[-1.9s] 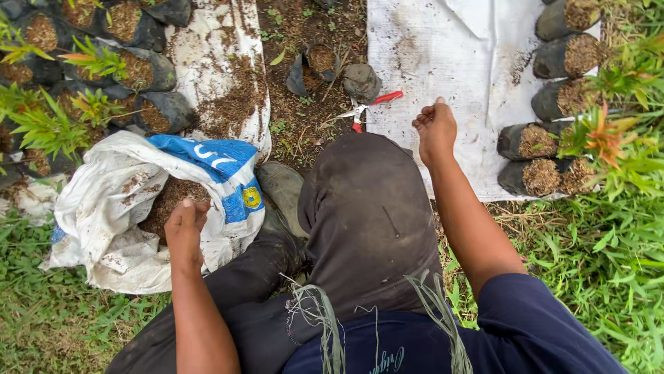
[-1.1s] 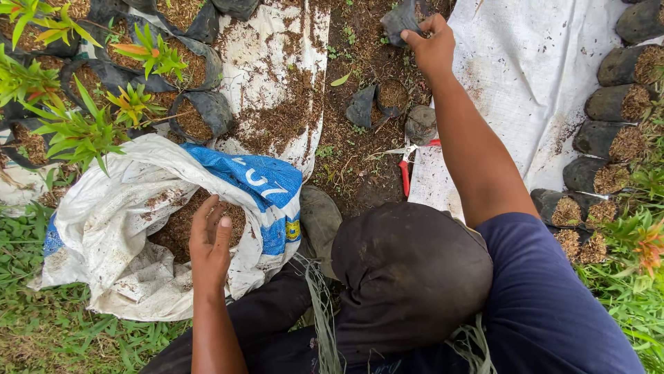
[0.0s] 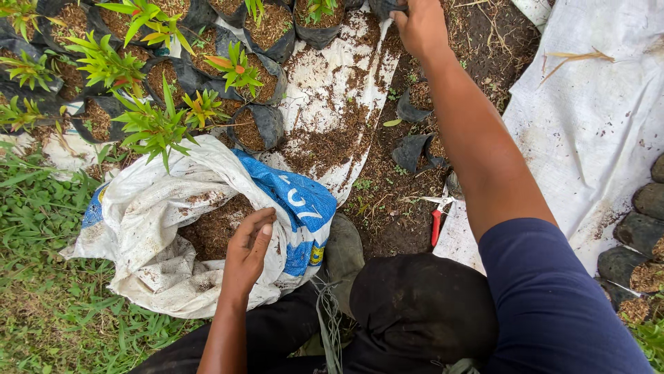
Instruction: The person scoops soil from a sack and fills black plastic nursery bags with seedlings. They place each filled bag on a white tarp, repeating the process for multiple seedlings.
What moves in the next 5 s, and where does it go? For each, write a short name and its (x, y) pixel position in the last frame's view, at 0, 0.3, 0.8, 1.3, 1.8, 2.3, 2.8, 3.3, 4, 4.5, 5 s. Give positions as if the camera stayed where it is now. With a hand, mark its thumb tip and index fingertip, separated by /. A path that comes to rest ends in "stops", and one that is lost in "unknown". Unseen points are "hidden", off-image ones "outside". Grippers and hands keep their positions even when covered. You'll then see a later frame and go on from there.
black nursery bag with seedling: (387, 6) (354, 94) (347, 134) (322, 129) (322, 134) (322, 134) (322, 134) (322, 134) (322, 134) (328, 132) (336, 138)
small black plastic bag: (415, 102) (415, 102) (415, 102) (415, 102) (407, 118) (324, 179) (343, 196) (345, 192) (316, 192) (319, 167) (304, 176)
left hand: (272, 226)/(273, 210) (312, 190)/(315, 178) (329, 144)/(326, 142) (311, 130)/(304, 125) (320, 148)/(321, 144) (307, 172)/(309, 157) (353, 197)/(330, 176) (346, 206)/(344, 188) (301, 185)/(304, 167) (314, 150)/(318, 112) (299, 154)/(309, 122)
right hand: (388, 10)/outside (370, 114)/(378, 106) (353, 131)/(366, 123) (402, 113)/(443, 81) (384, 142)/(407, 103) (366, 159)/(338, 143) (358, 156)/(339, 160) (365, 156)/(343, 157) (362, 149)/(344, 149) (370, 100)/(357, 101) (335, 111)/(326, 102)

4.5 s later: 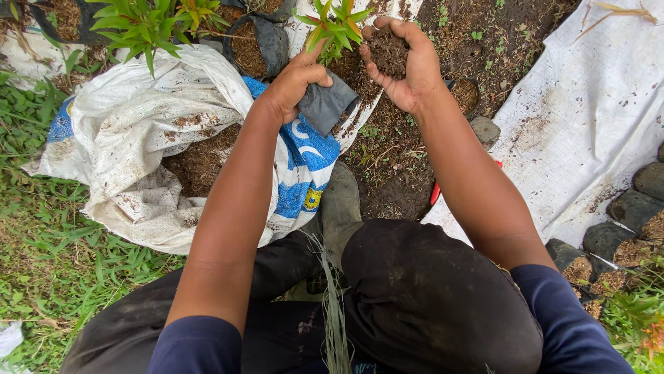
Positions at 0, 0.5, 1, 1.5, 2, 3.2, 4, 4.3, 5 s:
black nursery bag with seedling: (342, 60) (349, 71) (343, 72) (343, 65) (344, 54) (101, 193) (184, 167) (182, 176) (181, 182)
small black plastic bag: (328, 102) (311, 110) (345, 158) (390, 139) (384, 125) stops
left hand: (324, 81)/(332, 37) (307, 83)/(320, 48) (330, 137)/(342, 129) (380, 113)/(386, 121) (343, 123)/(353, 131) (76, 202)/(99, 172) (159, 162)/(183, 145) (159, 161)/(180, 144) (161, 150)/(178, 139)
right hand: (396, 26)/(381, 27) (353, 36)/(344, 24) (349, 72)/(354, 54) (356, 52)/(375, 52) (376, 39)/(375, 33) (183, 169)/(195, 149) (253, 170)/(255, 149) (212, 151)/(213, 141) (189, 173)/(166, 149)

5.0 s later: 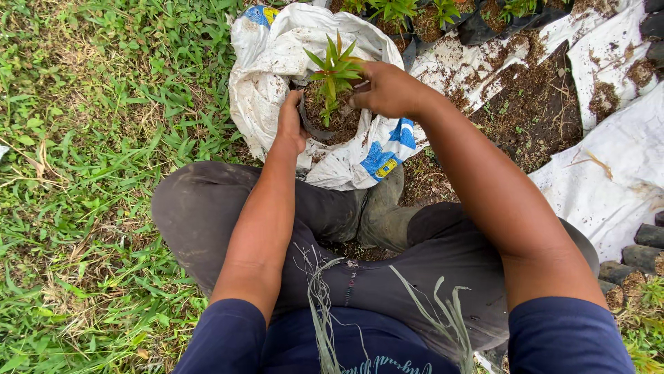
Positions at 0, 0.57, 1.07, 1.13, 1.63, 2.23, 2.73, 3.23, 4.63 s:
black nursery bag with seedling: (329, 110) (325, 105) (326, 105) (325, 103) (398, 109) (575, 314) (552, 336) (562, 304) (562, 304)
black nursery bag with tall seedling: (390, 70) (390, 70) (390, 70) (390, 70) (390, 70) (390, 70) (390, 70) (390, 70) (446, 112)
left hand: (300, 89)/(313, 91) (295, 86)/(313, 87) (294, 84)/(313, 85) (291, 85)/(309, 86) (323, 93)/(332, 86) (304, 121)/(307, 122) (320, 127)/(319, 128) (375, 149)/(374, 128) (429, 117)/(422, 109)
right hand: (353, 105)/(345, 82) (331, 119)/(334, 92) (350, 89)/(359, 88) (345, 96)/(357, 102) (417, 97)/(413, 112) (587, 324)/(569, 313) (540, 339)/(527, 323) (480, 179)/(485, 167) (458, 116)/(454, 130)

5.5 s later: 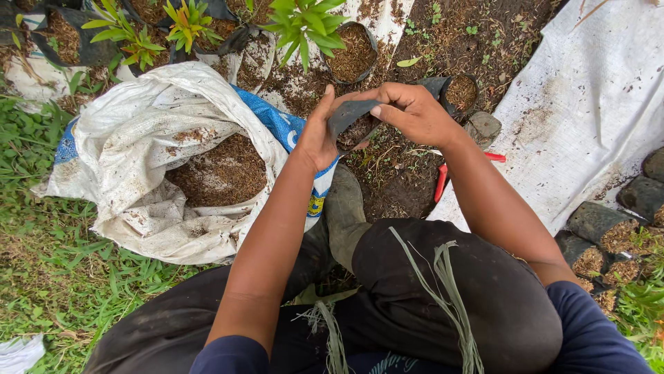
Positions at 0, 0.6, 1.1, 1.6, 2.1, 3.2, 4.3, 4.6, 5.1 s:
small black plastic bag: (354, 123) (305, 105) (323, 74) (337, 64) (349, 70) hidden outside stops
black nursery bag with tall seedling: (350, 54) (351, 49) (351, 56) (351, 57) (350, 50) (350, 50) (354, 64) (353, 66) (343, 82)
left hand: (326, 93)/(351, 100) (272, 106)/(293, 93) (311, 78)/(297, 71) (333, 68)/(319, 58) (325, 70)/(322, 54) (347, 68)/(332, 33) (327, 65)/(319, 72) (329, 71)/(321, 79) (331, 85)/(332, 59)
right hand: (375, 110)/(381, 115) (339, 56)/(343, 54) (357, 89)/(368, 101) (355, 95)/(369, 108) (365, 85)/(367, 71) (379, 53)/(401, 9) (376, 50)/(381, 53) (356, 74)/(371, 47) (341, 96)/(353, 54)

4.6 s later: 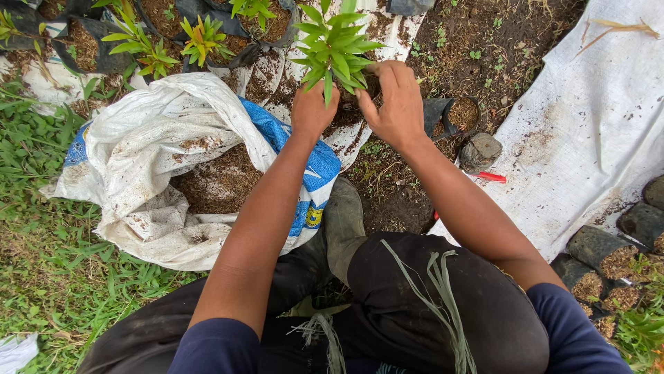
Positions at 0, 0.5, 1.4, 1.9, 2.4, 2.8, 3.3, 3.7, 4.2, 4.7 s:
black nursery bag with tall seedling: (358, 85) (348, 100) (362, 94) (353, 86) (353, 86) (358, 84) (346, 78) (349, 70) stops
white and blue soil sack: (197, 171) (197, 171) (197, 171) (197, 171) (197, 171) (197, 171) (197, 171) (197, 171) (213, 154) (206, 166)
left hand: (335, 89)/(326, 96) (336, 103)/(338, 78) (343, 93)/(341, 87) (387, 145)/(397, 110) (330, 117)/(321, 103) (334, 85)/(328, 98) (318, 84)/(313, 101) (183, 189)/(177, 175) (155, 170)/(127, 161) (116, 183)/(84, 173)
right hand: (361, 93)/(376, 69) (345, 114)/(358, 75) (366, 95)/(368, 78) (404, 76)/(387, 81) (376, 20)/(382, 27) (376, 76)/(380, 80) (370, 74)/(386, 87) (293, 179)/(274, 159) (212, 149)/(217, 132) (203, 122)/(203, 106)

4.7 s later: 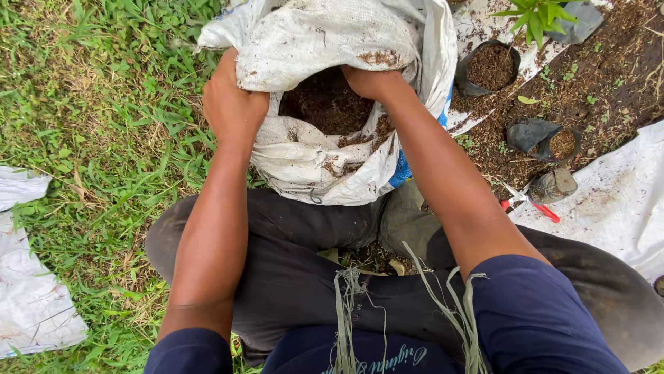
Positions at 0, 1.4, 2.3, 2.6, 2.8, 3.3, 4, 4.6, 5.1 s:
black nursery bag with tall seedling: (489, 69) (489, 69) (489, 69) (489, 69) (489, 69) (489, 69) (487, 91) (656, 176) (601, 311)
white and blue soil sack: (337, 96) (327, 87) (304, 80) stops
left hand: (265, 70)/(245, 47) (327, 68)/(340, 51) (477, 66)/(484, 44) (469, 71)/(493, 42) (469, 75)/(498, 35) (467, 81)/(489, 46) (481, 88)/(487, 43) (512, 123)/(525, 82) (423, 145)/(432, 123)
right hand: (337, 58)/(339, 45) (411, 54)/(385, 67) (500, 85)/(504, 72) (505, 92)/(516, 53) (501, 78)/(505, 58) (513, 77)/(509, 63) (505, 82)/(503, 93) outside (592, 321)/(579, 306)

